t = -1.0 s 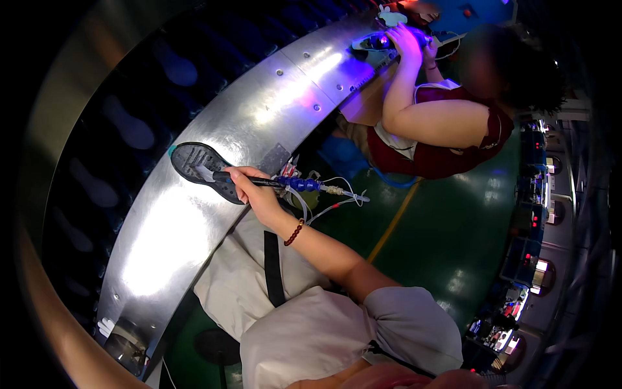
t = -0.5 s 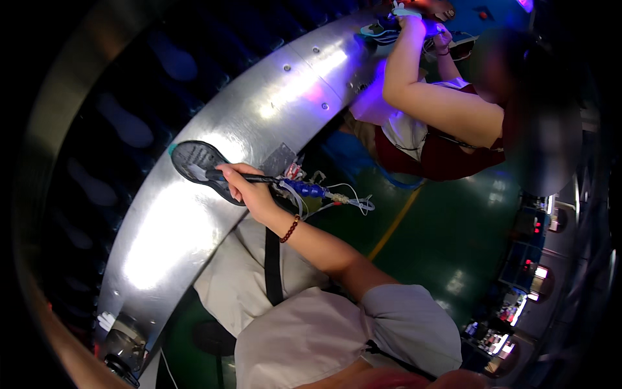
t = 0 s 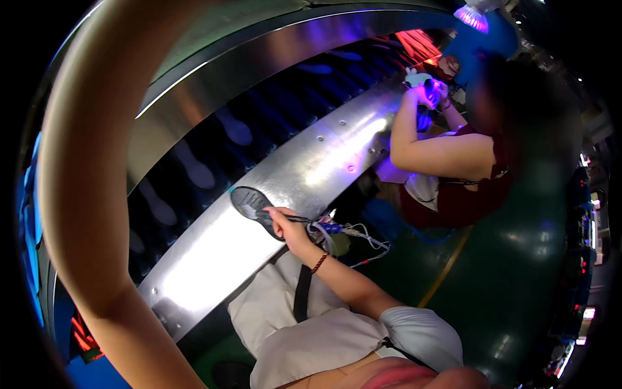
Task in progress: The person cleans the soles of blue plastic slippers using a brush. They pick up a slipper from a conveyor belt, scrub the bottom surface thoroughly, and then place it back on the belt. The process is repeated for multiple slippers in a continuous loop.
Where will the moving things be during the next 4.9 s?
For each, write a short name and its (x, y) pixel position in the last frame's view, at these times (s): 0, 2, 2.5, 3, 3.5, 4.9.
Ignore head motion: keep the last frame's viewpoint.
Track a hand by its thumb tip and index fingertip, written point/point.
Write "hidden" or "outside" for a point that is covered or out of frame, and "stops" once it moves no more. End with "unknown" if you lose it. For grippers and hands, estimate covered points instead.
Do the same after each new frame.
black-handled brush with hose: (287, 218) (282, 220) (284, 220) (278, 218) (286, 211) (262, 221)
blue slipper sole: hidden (141, 36) (141, 36) (105, 95) (79, 181) (234, 243)
right hand: (273, 211)/(265, 211) (274, 215)/(267, 216) (275, 216)/(268, 217) (272, 213)/(264, 214) (278, 206)/(271, 207) (255, 225)/(246, 217)

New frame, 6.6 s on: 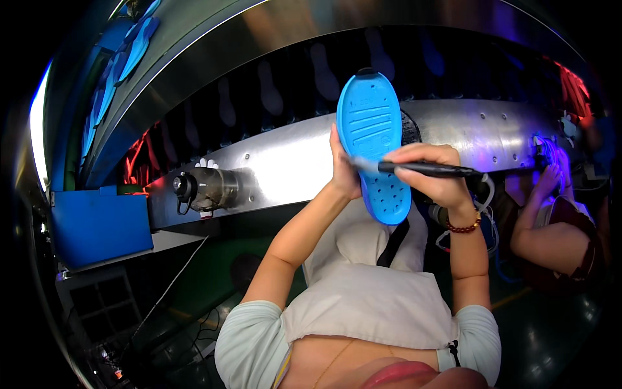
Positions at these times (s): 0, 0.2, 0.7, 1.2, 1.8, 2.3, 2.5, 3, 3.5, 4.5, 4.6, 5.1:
black-handled brush with hose: (413, 168) (418, 169) (425, 167) (436, 175) (422, 159) (426, 170) (430, 196) (440, 190) (437, 168) (401, 198) (418, 177) (400, 203)
blue slipper sole: (374, 146) (367, 134) (334, 107) (333, 107) (333, 101) (397, 108) (410, 134) (394, 155) (375, 143) (352, 137) (349, 137) (333, 135)
left hand: (331, 123)/(387, 122) (315, 118)/(379, 109) (280, 113)/(346, 86) (274, 110)/(344, 81) (274, 102)/(348, 74) (348, 123)/(376, 115) (368, 129)/(389, 133) (368, 133)/(382, 145) (322, 121)/(350, 130) (311, 116)/(360, 104) (305, 115)/(356, 103) (286, 118)/(335, 101)
right hand: (405, 160)/(399, 147) (405, 177)/(399, 163) (409, 180)/(405, 166) (415, 181)/(412, 165) (416, 168)/(410, 157) (412, 190)/(403, 174) (410, 200)/(401, 188) (429, 196)/(419, 185) (431, 178)/(424, 165) (385, 196)/(380, 183) (393, 185)/(388, 172) (389, 212)/(381, 200)

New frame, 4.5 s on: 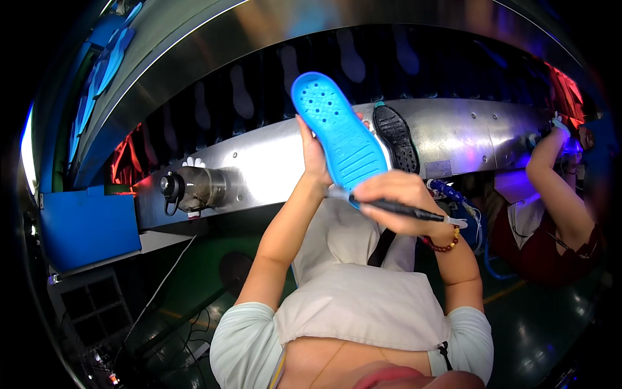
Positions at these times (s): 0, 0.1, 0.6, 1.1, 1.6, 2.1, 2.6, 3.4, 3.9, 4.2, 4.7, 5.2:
black-handled brush with hose: (387, 205) (404, 185) (386, 209) (402, 172) (378, 197) (389, 220) (407, 210) (397, 158) (368, 167) (407, 160) (439, 146) (426, 148)
blue slipper sole: (338, 139) (335, 139) (317, 137) (318, 117) (341, 102) (370, 114) (368, 165) (361, 139) (346, 133) (227, 70) (123, 44) (123, 44)
blue slipper sole: hidden hidden hidden hidden hidden hidden hidden hidden hidden hidden outside (191, 27)
left hand: (296, 118)/(347, 106) (290, 117)/(343, 104) (272, 121)/(322, 103) (275, 113)/(322, 92) (303, 117)/(343, 103) (319, 108)/(357, 108) (349, 143)/(363, 154) (325, 136)/(351, 136) (322, 132)/(344, 128) (170, 118)/(213, 71) outside (140, 68)/(150, 49)
right hand: (371, 203)/(366, 191) (379, 193)/(374, 179) (374, 217)/(367, 205) (391, 177)/(384, 165) (374, 192)/(370, 179) (368, 218)/(360, 209) (397, 202)/(383, 200) (390, 155)/(383, 146) (361, 169)/(360, 154) (442, 150)/(414, 153) (437, 148)/(433, 135) (429, 149)/(426, 141)

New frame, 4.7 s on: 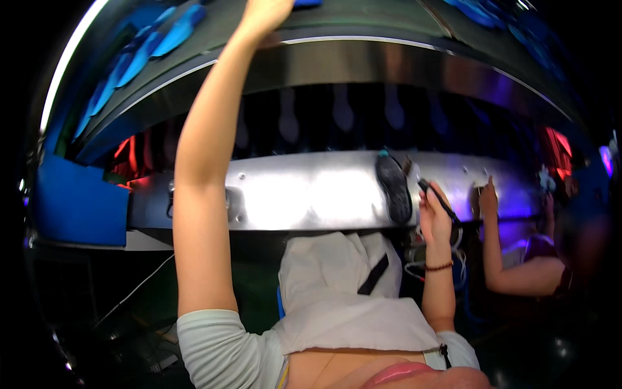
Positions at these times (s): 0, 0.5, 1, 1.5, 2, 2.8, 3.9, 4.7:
black-handled brush with hose: (432, 193) (421, 195) (406, 191) (384, 174) (387, 201) (392, 225) (393, 245) (405, 236)
blue slipper sole: (305, 3) (251, 42) (336, 198) (356, 205) (340, 203) (316, 172) (375, 200) (341, 197)
left hand: outside (198, 61)/(209, 48) (313, 190)/(347, 190) (323, 186)/(366, 187) (309, 180)/(355, 185) (272, 170)/(332, 152) (352, 190)/(367, 197) (300, 161)/(328, 174)
right hand: (430, 194)/(429, 183) (423, 195)/(421, 188) (409, 191)/(404, 183) (373, 174)/(371, 168) (371, 209)/(367, 201) (379, 233)/(374, 222) (381, 247)/(372, 239) (399, 241)/(393, 230)

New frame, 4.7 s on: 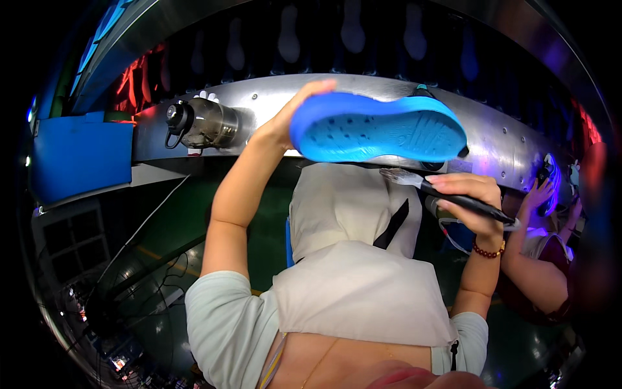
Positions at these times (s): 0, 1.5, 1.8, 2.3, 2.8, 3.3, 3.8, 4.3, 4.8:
black-handled brush with hose: (449, 194) (429, 183) (420, 180) (432, 188) (455, 161) (437, 177) (456, 157) (450, 160) (464, 153)
blue slipper sole: (379, 129) (385, 80) (394, 73) (409, 147) (405, 128) (389, 103) hidden hidden hidden
left hand: (330, 79)/(363, 99) (348, 82)/(388, 73) (355, 69)/(397, 68) (401, 118)/(407, 133) (382, 101)/(401, 115) (347, 89)/(374, 88) unknown
right hand: (440, 199)/(438, 184) (417, 186)/(414, 171) (411, 193)/(407, 177) (427, 196)/(417, 185) (444, 168)/(435, 153) (444, 167)/(434, 159) (467, 155)/(457, 145) (458, 158)/(447, 147) (461, 149)/(460, 138)

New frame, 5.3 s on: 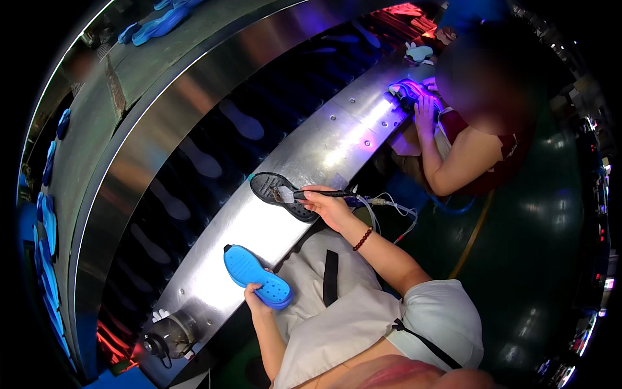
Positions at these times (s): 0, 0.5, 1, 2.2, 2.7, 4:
black-handled brush with hose: (313, 194) (313, 197) (312, 198) (262, 238) (278, 250) (280, 265)
blue slipper sole: (258, 277) (259, 276) (252, 271) (252, 261) (232, 256) (244, 225)
left hand: (258, 286)/(266, 269) (262, 287)/(266, 271) (243, 277)/(254, 259) (210, 267)/(241, 236) (198, 275)/(226, 231) (218, 256)/(239, 233)
right hand: (309, 193)/(303, 188) (309, 195)/(303, 191) (308, 198)/(301, 193) (267, 265)/(256, 262) (273, 258)/(261, 257) (286, 273)/(269, 272)

